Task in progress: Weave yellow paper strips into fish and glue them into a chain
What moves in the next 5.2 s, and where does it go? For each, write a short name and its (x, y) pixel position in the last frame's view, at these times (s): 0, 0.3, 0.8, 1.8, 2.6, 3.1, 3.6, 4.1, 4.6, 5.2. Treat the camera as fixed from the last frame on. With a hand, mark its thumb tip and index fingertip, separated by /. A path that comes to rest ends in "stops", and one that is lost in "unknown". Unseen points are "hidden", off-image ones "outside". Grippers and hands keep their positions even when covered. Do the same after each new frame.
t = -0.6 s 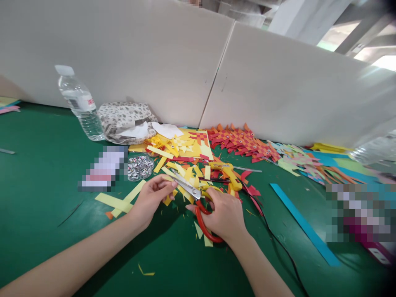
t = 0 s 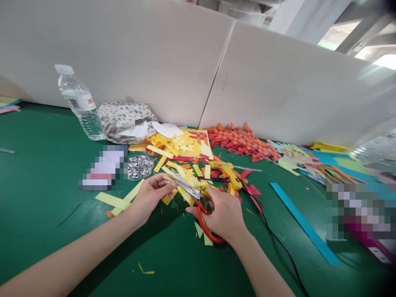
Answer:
red and yellow scissors: (199, 197) (200, 197) (201, 197) (201, 194) (200, 197) (201, 197) (201, 196) (200, 197) (199, 197) (207, 189)
left hand: (179, 184)/(175, 183) (179, 184)/(176, 182) (179, 184)/(176, 185) (178, 182)/(173, 180) (181, 187)/(176, 183) (181, 186)/(176, 185) (180, 187)/(177, 185) (180, 187)/(177, 183) (181, 187)/(177, 183) (172, 174)/(172, 174)
right hand: (191, 207)/(208, 203) (189, 208)/(208, 205) (192, 207)/(210, 205) (193, 202)/(207, 198) (192, 206)/(209, 201) (193, 204)/(211, 203) (196, 201)/(212, 202) (194, 204)/(210, 204) (193, 203)/(208, 202) (199, 192)/(211, 196)

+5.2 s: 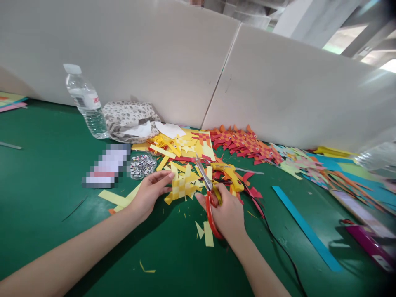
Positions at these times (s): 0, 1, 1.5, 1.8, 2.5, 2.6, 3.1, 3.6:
red and yellow scissors: (210, 190) (196, 197) (196, 198) (196, 197) (208, 181) stops
woven yellow paper fish: (184, 185) (185, 191) (185, 191) (186, 190) (184, 181) (191, 192) (199, 195) (198, 191)
left hand: (175, 174)/(174, 174) (179, 179)/(177, 180) (180, 180)/(177, 181) (179, 179)/(177, 181) (169, 175)/(163, 174) (175, 190)/(177, 196) (189, 224)/(207, 228) (182, 185)/(183, 196)
right hand: (201, 193)/(212, 197) (189, 203)/(201, 200) (189, 204)/(201, 203) (190, 203)/(203, 206) (209, 188)/(208, 182) (207, 186)/(200, 183) (203, 192)/(213, 181) (205, 189)/(217, 177)

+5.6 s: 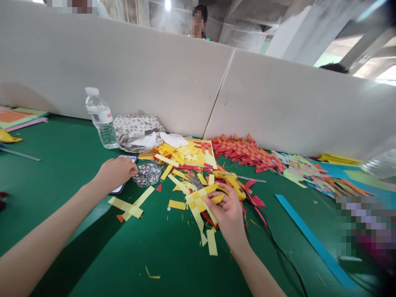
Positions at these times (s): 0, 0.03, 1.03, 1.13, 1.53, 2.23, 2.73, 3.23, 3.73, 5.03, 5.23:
woven yellow paper fish: (200, 200) (200, 200) (199, 200) (199, 200) (197, 203) (190, 208) stops
small googly eye: hidden hidden hidden hidden (158, 166) (187, 195) (192, 192) (194, 196) (184, 202) stops
left hand: (135, 169)/(134, 176) (135, 169)/(134, 176) (158, 166)/(158, 170) (159, 166)/(157, 170) (159, 165)/(157, 169) (175, 196)/(183, 197) (177, 199)/(179, 200) (190, 220)/(190, 223) (184, 198)/(183, 207) (184, 204)/(185, 207) (184, 204)/(185, 207)
right hand: (206, 197)/(217, 185) (206, 197)/(217, 185) (206, 198)/(216, 186) (206, 198)/(217, 186) (203, 201)/(208, 186) (190, 197)/(186, 192) (194, 193)/(195, 192) (196, 193)/(199, 193) (185, 206)/(182, 201) (185, 206)/(184, 202) (185, 206)/(185, 203)

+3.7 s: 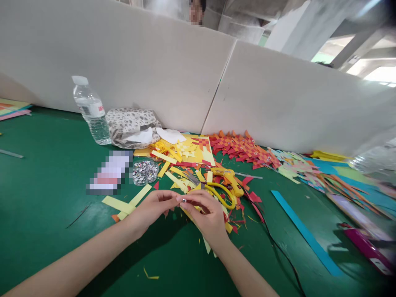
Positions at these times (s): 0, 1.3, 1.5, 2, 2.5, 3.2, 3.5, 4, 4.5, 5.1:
left hand: (184, 197)/(182, 206) (183, 203)/(184, 205) stops

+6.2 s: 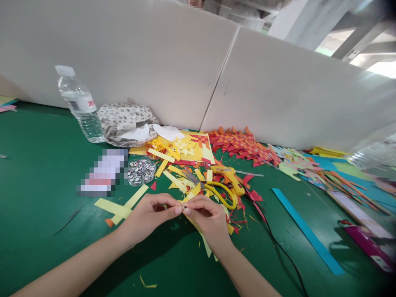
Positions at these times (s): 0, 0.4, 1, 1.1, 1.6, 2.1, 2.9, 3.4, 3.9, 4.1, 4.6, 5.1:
small googly eye: (184, 207) (184, 208) (184, 207) (184, 207) (184, 208) (182, 207) (183, 214) (182, 216) stops
left hand: (183, 209)/(184, 211) (183, 209)/(184, 212) (183, 209)/(184, 211) (183, 209)/(184, 212) (183, 209)/(184, 213) (182, 207)/(183, 212) (182, 212)/(177, 235) (182, 213)/(174, 236) stops
right hand: (184, 210)/(186, 208) (184, 211)/(186, 209) (184, 211)/(186, 209) (184, 210)/(186, 209) (184, 211)/(187, 209) (183, 211)/(183, 207) (180, 218)/(186, 214) (180, 221)/(185, 217) stops

